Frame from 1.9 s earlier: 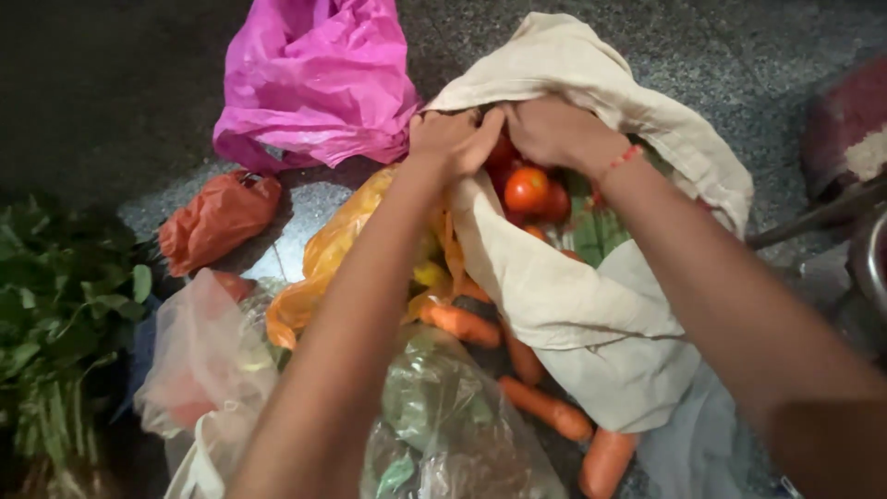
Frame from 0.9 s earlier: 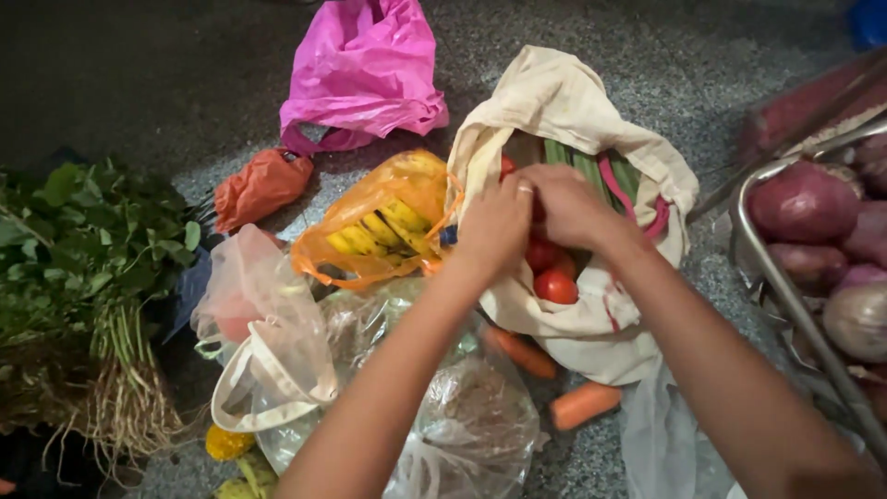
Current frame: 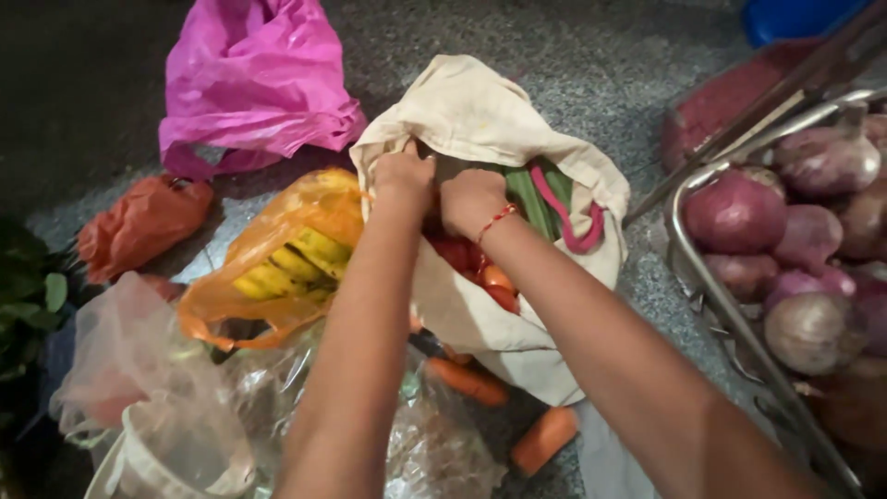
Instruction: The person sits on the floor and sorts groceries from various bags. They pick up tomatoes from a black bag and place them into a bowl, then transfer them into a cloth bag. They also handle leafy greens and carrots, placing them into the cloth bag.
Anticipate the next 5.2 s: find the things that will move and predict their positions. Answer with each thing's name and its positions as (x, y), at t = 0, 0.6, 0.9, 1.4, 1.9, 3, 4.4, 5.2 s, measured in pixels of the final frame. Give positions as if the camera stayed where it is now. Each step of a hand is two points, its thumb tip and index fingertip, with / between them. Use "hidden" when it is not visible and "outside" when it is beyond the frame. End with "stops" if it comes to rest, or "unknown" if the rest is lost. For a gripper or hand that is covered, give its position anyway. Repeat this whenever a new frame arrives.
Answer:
cream cloth bag: (492, 215) (477, 204) stops
handful of red tomatoes: hidden (451, 238) (437, 249) (406, 272) outside outside outside hidden
handful of red and orange tomatoes: hidden (496, 208) (488, 209) (473, 211) (239, 399) outside outside hidden
left hand: (429, 183)/(426, 161) (469, 239)/(436, 224) (449, 252)/(448, 238) (441, 285)/(402, 263) outside/(208, 477) outside outside outside
right hand: (456, 212)/(457, 201) (478, 227)/(476, 207) (487, 240)/(472, 220) (463, 261)/(464, 210) (218, 475)/(235, 334) outside outside outside

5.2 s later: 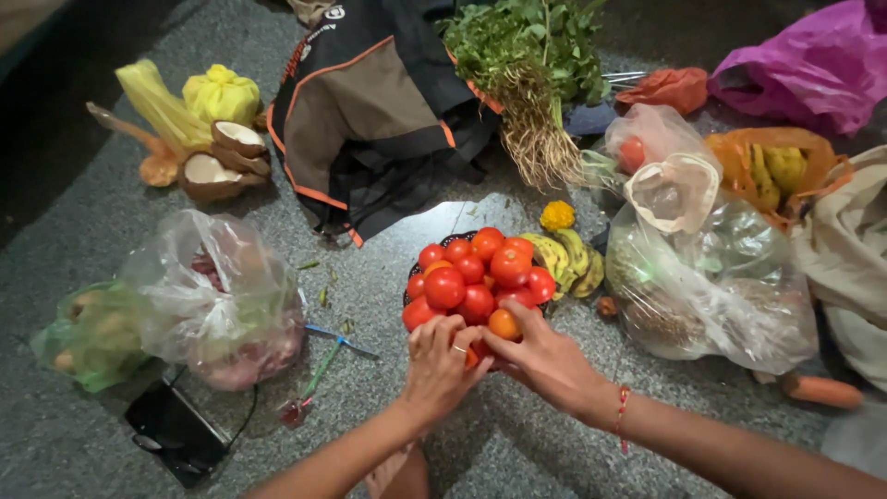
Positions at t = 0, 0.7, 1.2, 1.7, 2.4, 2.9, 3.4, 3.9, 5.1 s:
small orange tomato: (504, 324) (486, 288) (506, 258) hidden hidden hidden hidden hidden hidden
orange-red tomato: hidden hidden (503, 159) (503, 159) (503, 159) (511, 140) (517, 126) (522, 115) (439, 111)
red tomato: hidden hidden (523, 178) (523, 178) (523, 178) (535, 173) (543, 168) hidden (496, 187)
left hand: (487, 358)/(477, 328) (492, 361)/(497, 338) (469, 276)/(462, 254) (467, 242)/(482, 239) (440, 207)/(471, 227) (488, 185)/(502, 157) (515, 175)/(530, 150) (498, 185)/(507, 151) (440, 162)/(469, 162)
right hand: (498, 368)/(483, 334) (487, 310)/(481, 274) (509, 285)/(510, 260) (513, 265)/(525, 227) (512, 209)/(505, 201) (518, 192)/(513, 176) (544, 195)/(549, 157) (511, 164)/(536, 140) (457, 192)/(472, 161)

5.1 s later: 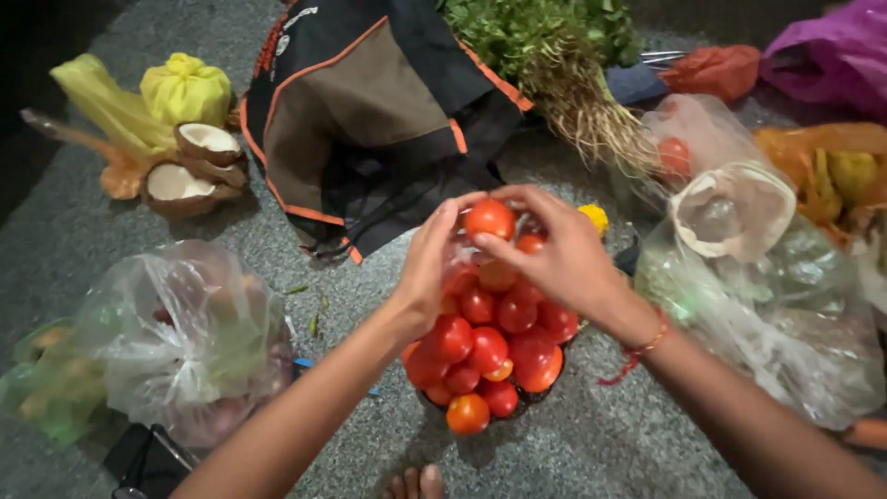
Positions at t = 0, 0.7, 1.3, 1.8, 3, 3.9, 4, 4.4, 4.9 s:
white mesh bag: (714, 173) (714, 173) (714, 173) (714, 173) (772, 185) (862, 169) outside outside (704, 490)
orange-red tomato: (489, 222) outside outside outside outside hidden hidden hidden hidden
red tomato: (531, 245) outside outside outside (782, 240) hidden hidden hidden hidden
left hand: (456, 206)/(490, 201) (745, 399)/(757, 463) outside (629, 401)/(705, 397) (712, 160)/(775, 181) (854, 217)/(797, 189) outside outside outside
right hand: (480, 248)/(496, 205) (815, 411)/(826, 377) outside outside (851, 214)/(835, 239) outside outside outside outside

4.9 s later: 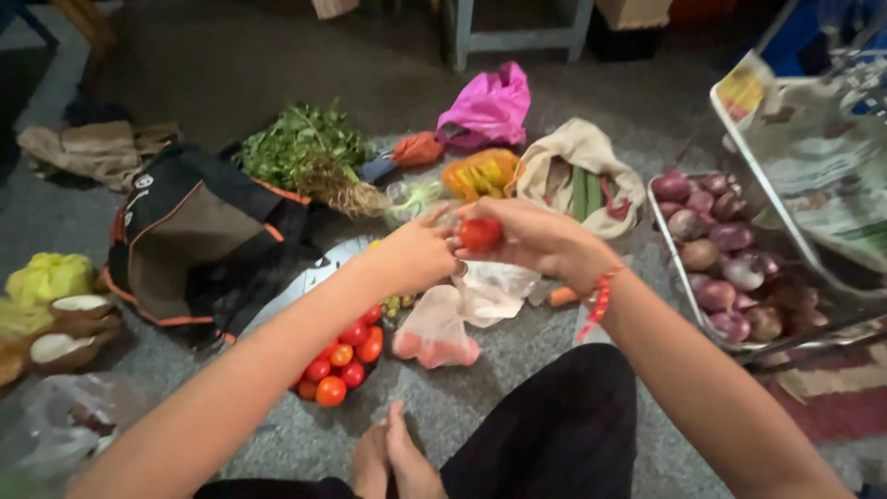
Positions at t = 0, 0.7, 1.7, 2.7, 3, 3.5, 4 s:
white mesh bag: (438, 316) (432, 322) (386, 303) (395, 305) (406, 298) stops
few red tomatoes: hidden hidden hidden (311, 292) (327, 291) (353, 268) hidden
left hand: (444, 277)/(455, 274) (434, 287)/(453, 285) (323, 302)/(319, 285) (401, 288)/(396, 276) (341, 290)/(334, 284) (365, 268)/(348, 254) (336, 302)/(326, 279)
right hand: (471, 207)/(463, 217) (444, 282)/(424, 289) (365, 286)/(364, 278) (415, 279)/(416, 278) (432, 254)/(431, 254) (427, 259)/(427, 258) (409, 256)/(409, 256)

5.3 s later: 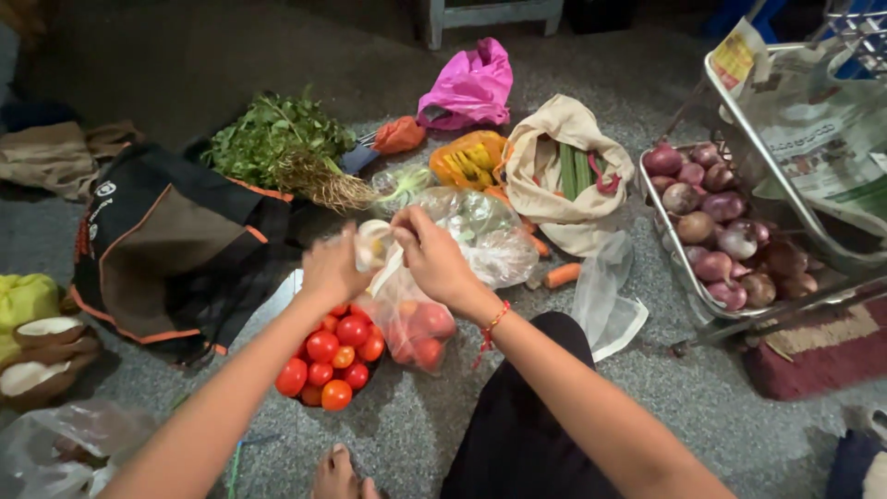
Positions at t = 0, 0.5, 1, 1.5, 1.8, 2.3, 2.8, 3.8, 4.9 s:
white mesh bag: (409, 298) (393, 282) (379, 257) (378, 259) (379, 271) (373, 294) (387, 287) (359, 272) (380, 300)
round red tomato: hidden hidden hidden hidden hidden (381, 240) (396, 278) hidden hidden
large red tomato: hidden hidden hidden hidden hidden (251, 379) (251, 379) (274, 348) (362, 259)
left hand: (380, 268)/(353, 220) (360, 225)/(353, 236) (344, 206)/(340, 211) (347, 212)/(345, 218) (343, 218)/(342, 225) (355, 214)/(358, 216) (365, 210)/(366, 209) (327, 209)/(327, 212) (346, 217)/(352, 224)
right hand: (394, 231)/(395, 227) (329, 339)/(322, 305) (324, 304)/(320, 276) (294, 290)/(291, 276) (311, 300)/(310, 292) (370, 210)/(360, 212) (394, 255)/(390, 255) (270, 358)/(264, 321) (373, 223)/(369, 224)

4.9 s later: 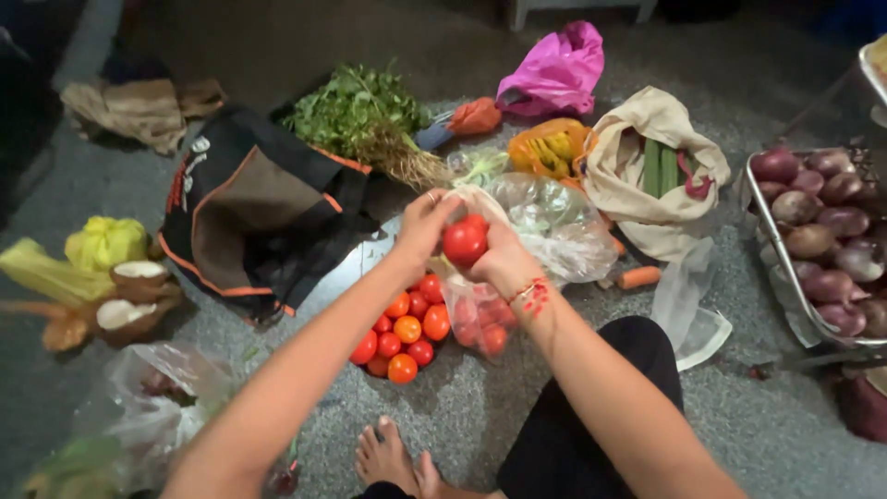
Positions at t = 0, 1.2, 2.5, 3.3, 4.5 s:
white mesh bag: (478, 284) (449, 278) (453, 277) (458, 292) (453, 267)
orange tomato: hidden hidden (367, 365) (442, 271) hidden
red tomato: hidden hidden (496, 371) (496, 371) (453, 257)
left hand: (454, 197)/(457, 205) (411, 202)/(416, 210) (432, 202)/(437, 209) (453, 213)/(456, 219) (444, 207)/(445, 213)
right hand: (474, 206)/(469, 207) (369, 356)/(357, 340) (377, 364)/(365, 337) (455, 257)/(446, 256) (432, 292)/(432, 279)

